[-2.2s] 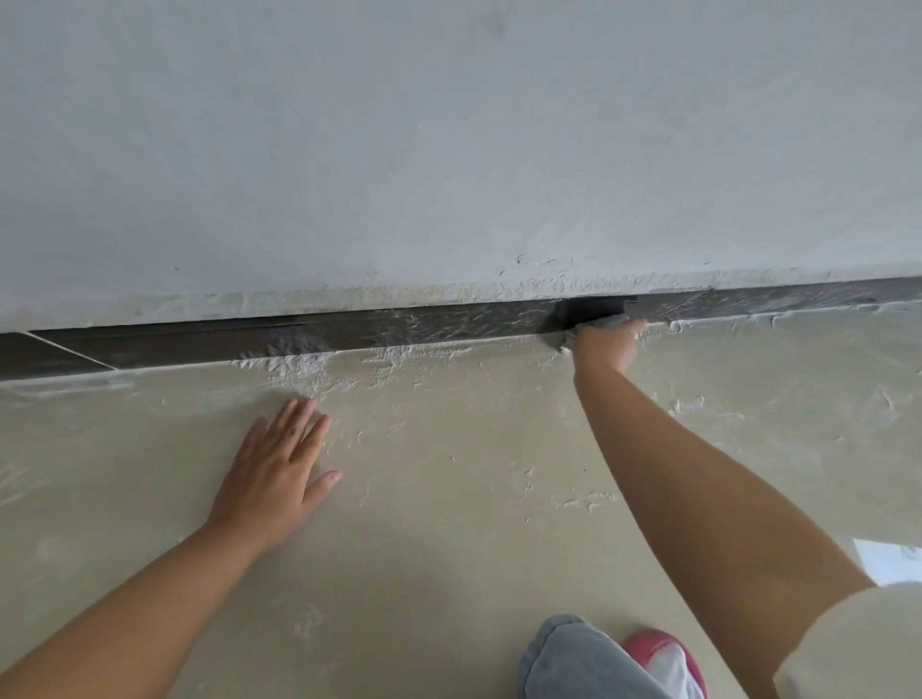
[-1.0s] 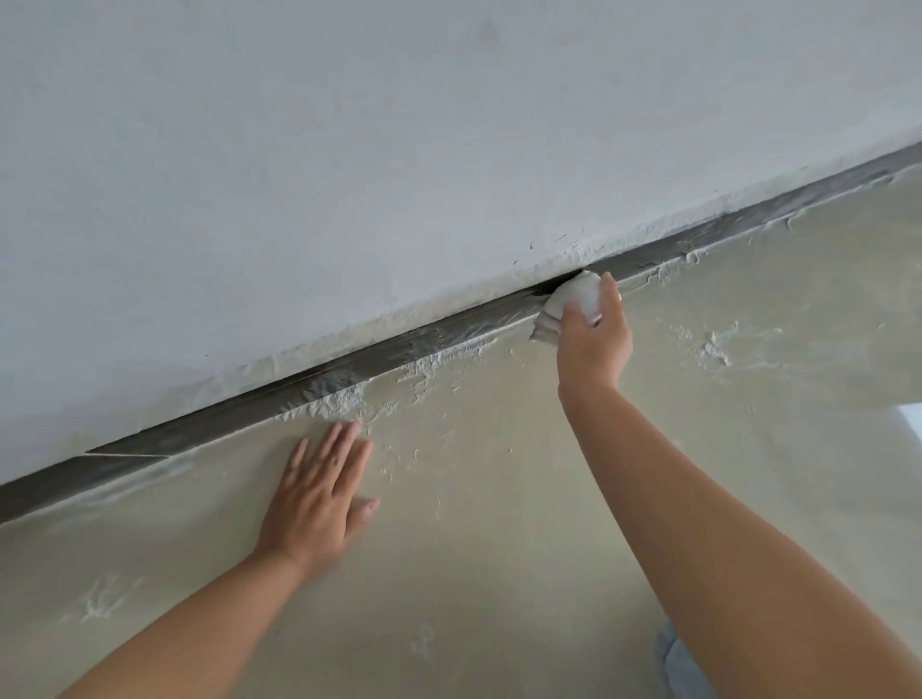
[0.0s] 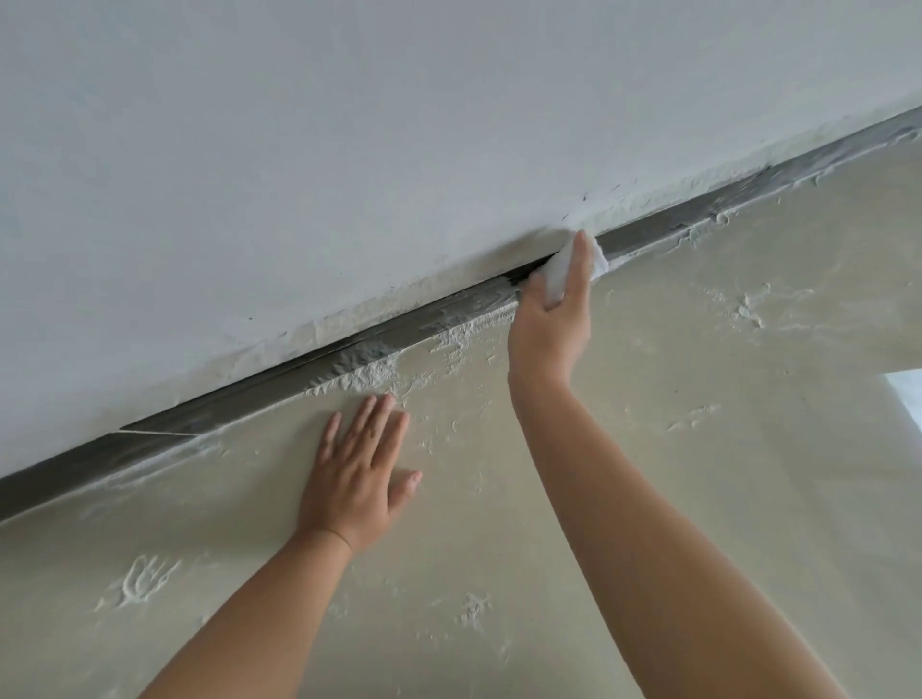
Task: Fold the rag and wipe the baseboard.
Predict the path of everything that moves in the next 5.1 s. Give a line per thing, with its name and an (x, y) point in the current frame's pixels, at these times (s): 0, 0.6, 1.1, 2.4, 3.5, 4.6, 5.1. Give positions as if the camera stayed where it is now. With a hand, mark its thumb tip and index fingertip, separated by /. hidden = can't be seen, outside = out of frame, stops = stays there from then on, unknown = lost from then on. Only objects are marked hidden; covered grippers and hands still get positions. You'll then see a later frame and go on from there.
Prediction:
white rag: (571, 265) (585, 259) (425, 333) (597, 272) (488, 310) (548, 290) (581, 274)
left hand: (413, 465)/(386, 430) (402, 445)/(380, 416) (327, 480)/(300, 456) (331, 483)/(306, 453) (325, 489)/(306, 465) (442, 428)/(404, 384) (463, 450)/(425, 395)
right hand: (536, 279)/(577, 232) (556, 272)/(590, 232) (417, 371)/(414, 321) (588, 295)/(614, 255) (474, 328)/(497, 280) (545, 317)/(546, 261) (567, 282)/(586, 241)

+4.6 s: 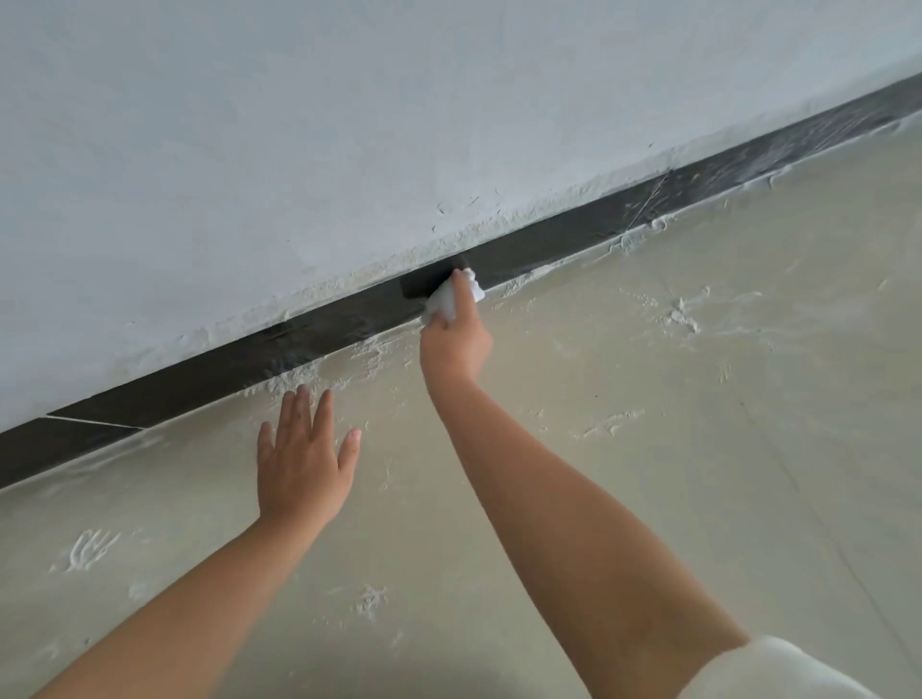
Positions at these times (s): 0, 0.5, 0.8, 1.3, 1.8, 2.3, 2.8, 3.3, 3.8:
white rag: (449, 297) (480, 281) (544, 253) (456, 294) (614, 245) (693, 231) (738, 191) (768, 168) (793, 168)
left hand: (349, 426)/(321, 387) (377, 449)/(347, 398) (391, 460)/(343, 400) (380, 414)/(355, 384) (468, 336)/(466, 306) (556, 304)/(548, 268) (613, 297)/(573, 269) (597, 314)/(563, 276) (600, 319)/(573, 278)
right hand: (445, 322)/(448, 271) (463, 289)/(486, 251) (536, 266)/(558, 225) (458, 320)/(439, 266) (599, 272)/(597, 218) (694, 254)/(674, 213) (736, 201)/(728, 162) (767, 183)/(766, 140) (794, 180)/(787, 146)

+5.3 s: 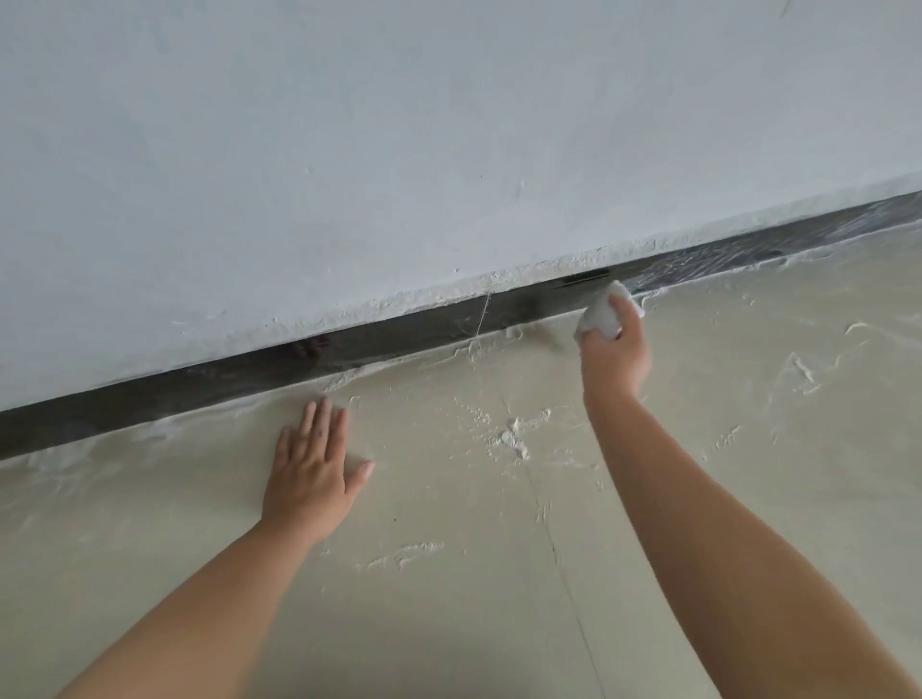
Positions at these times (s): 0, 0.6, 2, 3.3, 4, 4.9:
white rag: (604, 313) (455, 343) (607, 307) (338, 357) (466, 358) (737, 311)
left hand: (377, 450)/(336, 397) (378, 440)/(336, 439) (380, 441)/(337, 435) (301, 468)/(262, 428) (320, 449)/(288, 401) (542, 388)/(544, 346)
right hand: (594, 334)/(604, 290) (452, 353)/(456, 316) (611, 307)/(621, 284) (347, 387)/(330, 346) (479, 357)/(469, 321) (748, 321)/(721, 284)

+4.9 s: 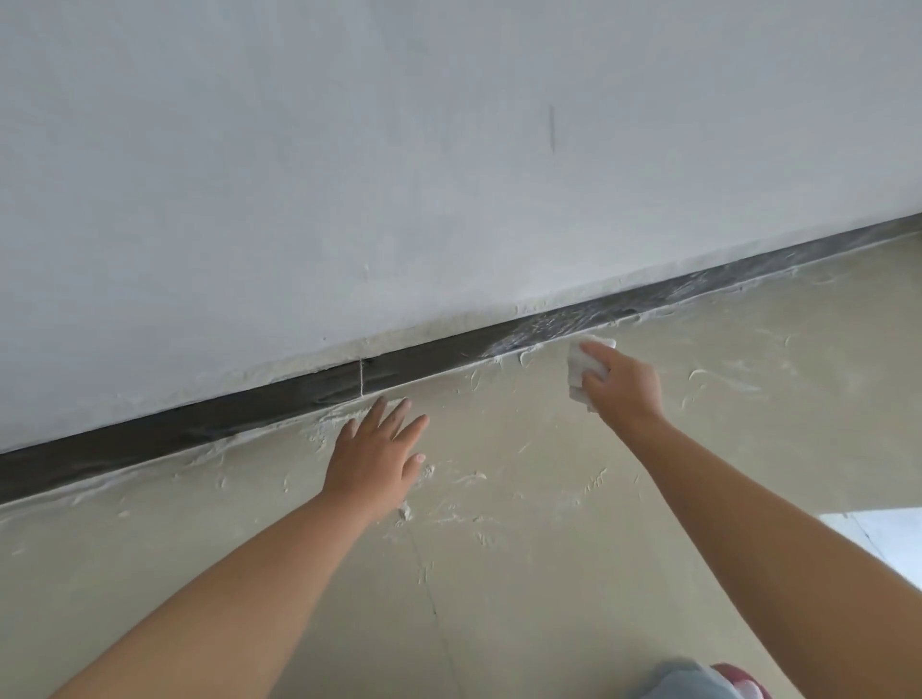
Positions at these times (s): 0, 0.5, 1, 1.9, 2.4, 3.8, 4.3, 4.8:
white rag: (586, 368) (597, 348) (595, 335) (597, 334) (571, 331) (550, 338) (512, 357) (532, 347)
left hand: (421, 446)/(424, 403) (485, 410)/(472, 374) (465, 423)/(454, 391) (452, 482)/(454, 435) (460, 445)/(457, 405) (449, 438)/(413, 401) (425, 433)/(412, 399) (426, 444)/(414, 402)
right hand: (594, 376)/(573, 343) (606, 363)/(581, 333) (599, 340)/(592, 308) (600, 345)/(599, 311) (571, 341)/(575, 304) (551, 335)/(555, 309) (519, 349)/(527, 323) (533, 347)/(546, 320)

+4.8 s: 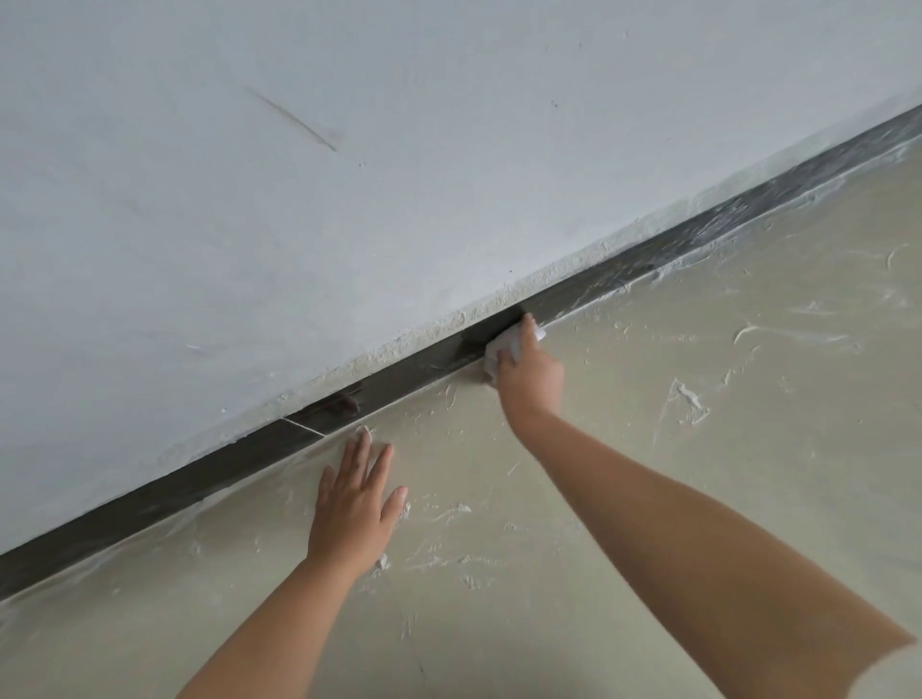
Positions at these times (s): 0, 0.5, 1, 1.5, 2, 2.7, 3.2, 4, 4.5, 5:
white rag: (507, 347) (511, 351) (417, 393) (399, 399) (470, 362) (665, 312) (724, 276) (768, 220) (747, 239) (740, 219)
left hand: (398, 480)/(383, 433) (397, 479)/(382, 431) (394, 479)/(382, 430) (380, 481)/(358, 443) (384, 488)/(365, 439) (506, 424)/(496, 401) (530, 400)/(525, 352) (589, 371)/(555, 341) (565, 385)/(527, 401) (560, 386)/(530, 414)
right hand: (506, 349)/(521, 310) (510, 354)/(532, 320) (420, 398)/(439, 354) (403, 410)/(413, 363) (473, 369)/(491, 328) (674, 325)/(668, 270) (741, 286)/(733, 236) (773, 230)/(779, 193) (758, 250)/(769, 211) (729, 226)/(760, 191)

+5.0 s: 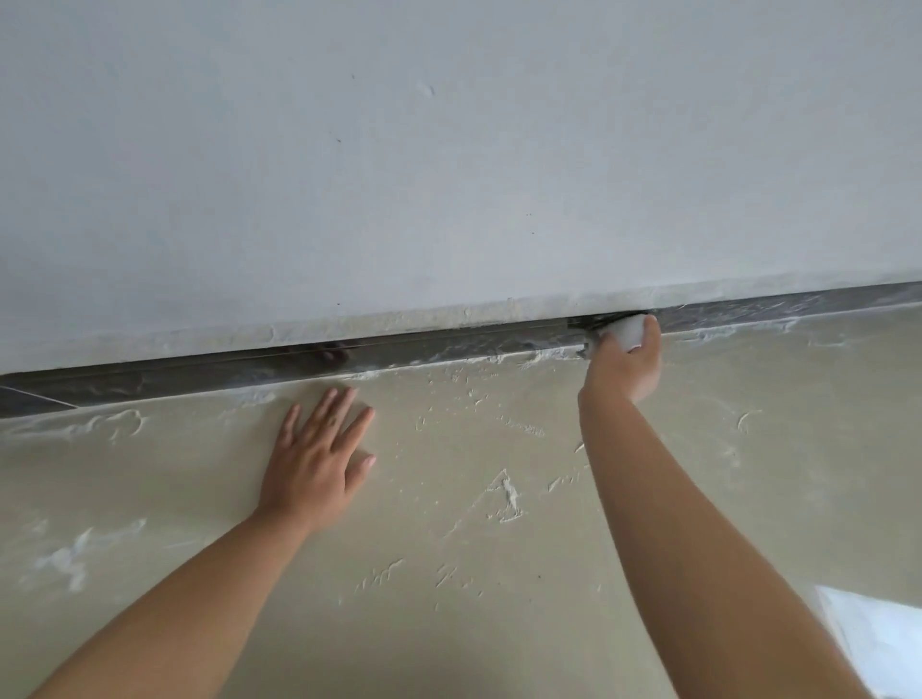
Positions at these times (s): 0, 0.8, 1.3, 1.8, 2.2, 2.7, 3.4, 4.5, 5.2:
white rag: (621, 334) (628, 339) (545, 351) (532, 351) (548, 350) (435, 366) (614, 340) (404, 377) (437, 369)
left hand: (376, 441)/(350, 455) (370, 444)/(368, 391) (373, 447)/(369, 392) (374, 451)/(368, 394) (376, 451)/(369, 394) (368, 454)/(364, 399) (332, 473)/(323, 409) (329, 443)/(298, 465) (316, 441)/(293, 471)
right hand: (607, 338)/(648, 315) (626, 356)/(653, 322) (549, 367)/(572, 327) (529, 366)/(552, 324) (542, 358)/(570, 324) (426, 367)/(463, 332) (604, 345)/(640, 319) (397, 380)/(433, 344) (428, 368)/(455, 355)

